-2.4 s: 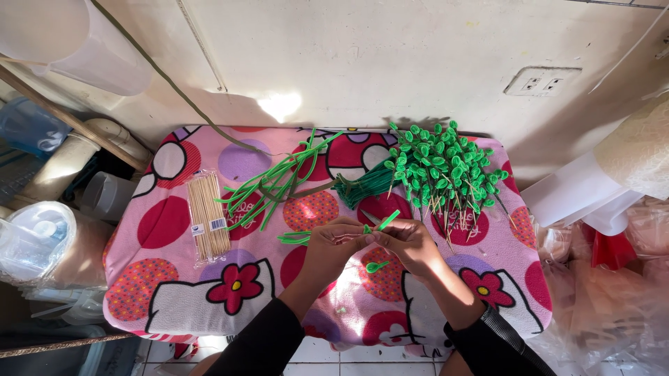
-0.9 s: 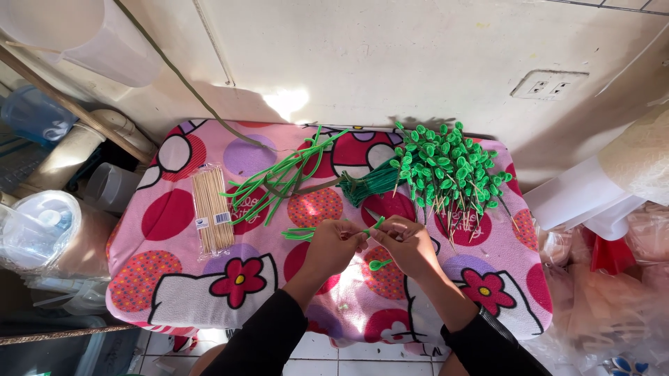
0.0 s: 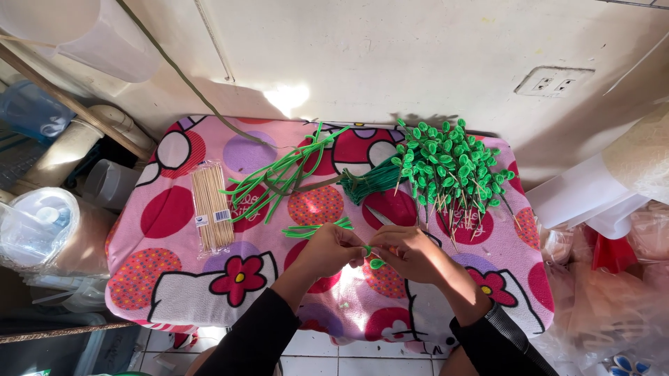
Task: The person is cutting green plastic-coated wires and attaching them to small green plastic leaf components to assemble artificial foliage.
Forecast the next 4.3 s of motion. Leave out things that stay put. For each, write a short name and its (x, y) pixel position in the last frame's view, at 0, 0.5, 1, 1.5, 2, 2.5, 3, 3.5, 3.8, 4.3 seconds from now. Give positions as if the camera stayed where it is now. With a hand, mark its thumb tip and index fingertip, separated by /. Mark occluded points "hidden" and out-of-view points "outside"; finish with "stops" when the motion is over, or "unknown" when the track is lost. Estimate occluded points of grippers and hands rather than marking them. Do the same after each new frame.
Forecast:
short green pipe cleaner: (368, 250) (369, 245) (375, 234) (368, 234) (366, 237) (370, 252) (372, 258) stops
left hand: (366, 254)/(368, 253) (359, 244)/(361, 240) (366, 241)/(374, 238) (366, 235)/(370, 233) (357, 235)/(361, 234) (365, 248)/(370, 245) (347, 251)/(354, 246) (346, 245)/(350, 242) (359, 251)/(361, 247) (334, 246)/(333, 239)
right hand: (375, 248)/(368, 248) (376, 241)/(371, 234) (377, 241)/(379, 247) (375, 231)/(377, 243) (385, 250)/(370, 233) (375, 253)/(375, 263) (385, 263)/(390, 258) (370, 254)/(363, 241) (367, 246)/(364, 244) (383, 235)/(379, 241)

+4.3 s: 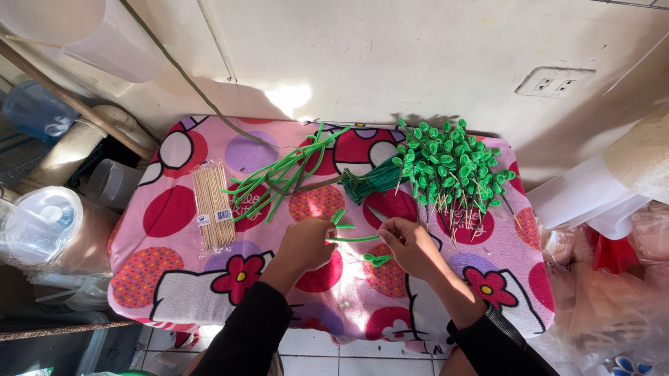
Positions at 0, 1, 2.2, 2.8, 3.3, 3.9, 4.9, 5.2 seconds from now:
short green pipe cleaner: (353, 239) (385, 265) (381, 226) (376, 246) (379, 244) (376, 233) (377, 243) (376, 225)
left hand: (334, 245)/(334, 238) (379, 251)/(379, 250) (380, 224)/(379, 224) (371, 247)/(375, 247) (370, 246)/(371, 243) (361, 247)/(364, 245) (368, 242)/(368, 242) (373, 224)/(373, 223)

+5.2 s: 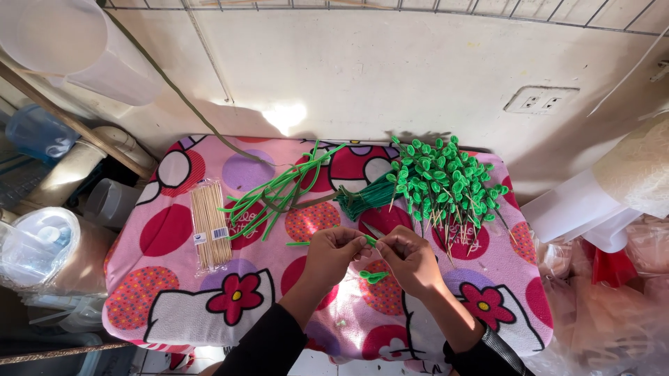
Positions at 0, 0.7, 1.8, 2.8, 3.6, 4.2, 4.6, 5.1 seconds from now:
short green pipe cleaner: (371, 241) (373, 245) (373, 254) (368, 264) (372, 253) (369, 261) (371, 270) (387, 240)
left hand: (368, 240)/(368, 239) (370, 246)/(372, 244) (362, 253)/(364, 265) (363, 266)/(363, 268) (359, 264)/(361, 269) (365, 261)/(365, 264) (364, 258)/(363, 262) (372, 259)/(372, 252)
right hand: (381, 245)/(378, 251) (382, 245)/(381, 250) (381, 256)/(379, 255) (380, 259)/(378, 260) (377, 261)/(370, 261) (373, 261)/(368, 264) (374, 262)/(373, 252) (374, 254)/(374, 259)

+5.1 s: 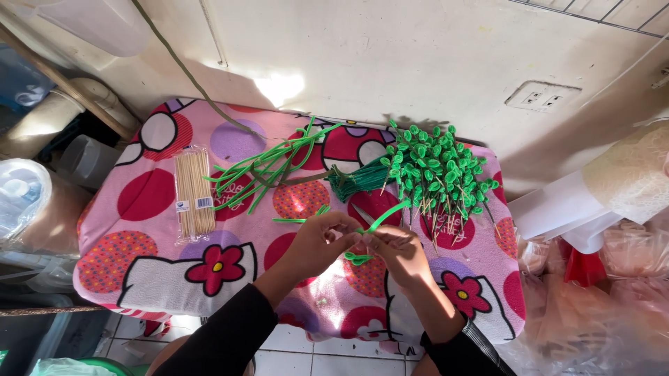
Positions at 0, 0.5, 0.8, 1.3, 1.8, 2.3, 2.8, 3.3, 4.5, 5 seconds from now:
short green pipe cleaner: (376, 222) (373, 228) (363, 237) (364, 246) (372, 223) (363, 236) (367, 228) (361, 232) (362, 252) (358, 245)
left hand: (359, 240)/(360, 233) (365, 242)/(367, 237) (350, 250)/(352, 254) (347, 254)/(350, 256) (375, 230)/(371, 220) (359, 243)/(358, 242) (358, 229)/(364, 229) (353, 241)/(358, 239) (353, 249)/(359, 250) (347, 244)/(351, 243)
right hand: (362, 236)/(361, 241) (367, 236)/(366, 239) (362, 249)/(362, 249) (360, 250)/(361, 251) (368, 226)/(366, 231) (367, 238)/(367, 240) (369, 223)/(368, 232) (360, 229)/(360, 229) (369, 249)/(366, 261) (361, 247)/(358, 245)

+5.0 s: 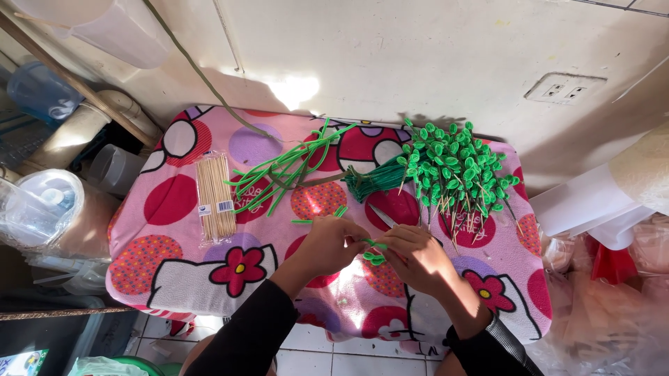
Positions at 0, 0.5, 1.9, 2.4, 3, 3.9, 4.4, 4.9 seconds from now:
short green pipe cleaner: (375, 245) (376, 237) (373, 251) (372, 254) (368, 267) (376, 244) (373, 236) (373, 237)
left hand: (364, 245)/(369, 244) (373, 243)/(378, 243) (369, 243)/(372, 252) (356, 293)/(335, 255) (322, 353)/(292, 360) (372, 249)/(375, 243) (375, 240)/(379, 235) (375, 239)/(378, 237)
right hand: (379, 247)/(375, 246) (382, 237)/(378, 227) (379, 255)/(375, 252) (383, 257)/(381, 253) (376, 269)/(376, 266) (383, 248)/(378, 246) (384, 236)/(382, 235) (385, 241)/(375, 241)

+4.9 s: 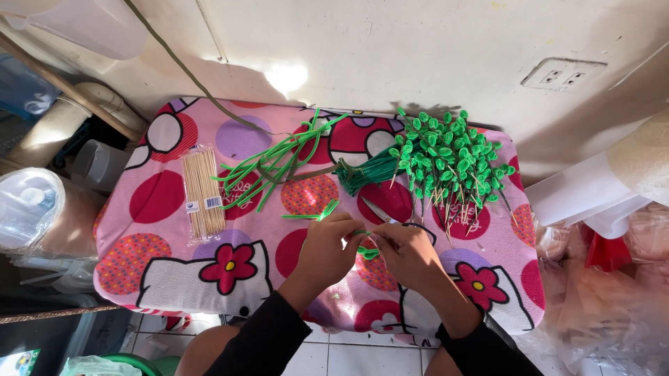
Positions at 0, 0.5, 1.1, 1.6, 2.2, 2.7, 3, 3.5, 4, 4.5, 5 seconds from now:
short green pipe cleaner: (363, 233) (362, 252) stops
short green pipe cleaner: (328, 210) (328, 210) (342, 216) (348, 223) (334, 262) (358, 242) (363, 224) (384, 233) (372, 244) (365, 234) (346, 277)
left hand: (365, 235)/(368, 233) (334, 242)/(332, 227) (334, 239)/(334, 227) (328, 238)/(327, 235) (347, 234)/(351, 225) (345, 219)/(351, 220) (352, 210)/(355, 210) (365, 219)/(364, 213) (356, 234)/(359, 232) (361, 238)/(364, 237) (361, 236)/(364, 233)
right hand: (376, 236)/(366, 237) (371, 249)/(367, 242) (362, 234)/(360, 204) (366, 202)/(370, 193) (350, 220)/(359, 215) (362, 218)/(359, 219) (362, 213)/(362, 214) (373, 219)/(369, 218) (372, 232)/(369, 234) (373, 232)/(370, 235) (369, 237)/(364, 250)

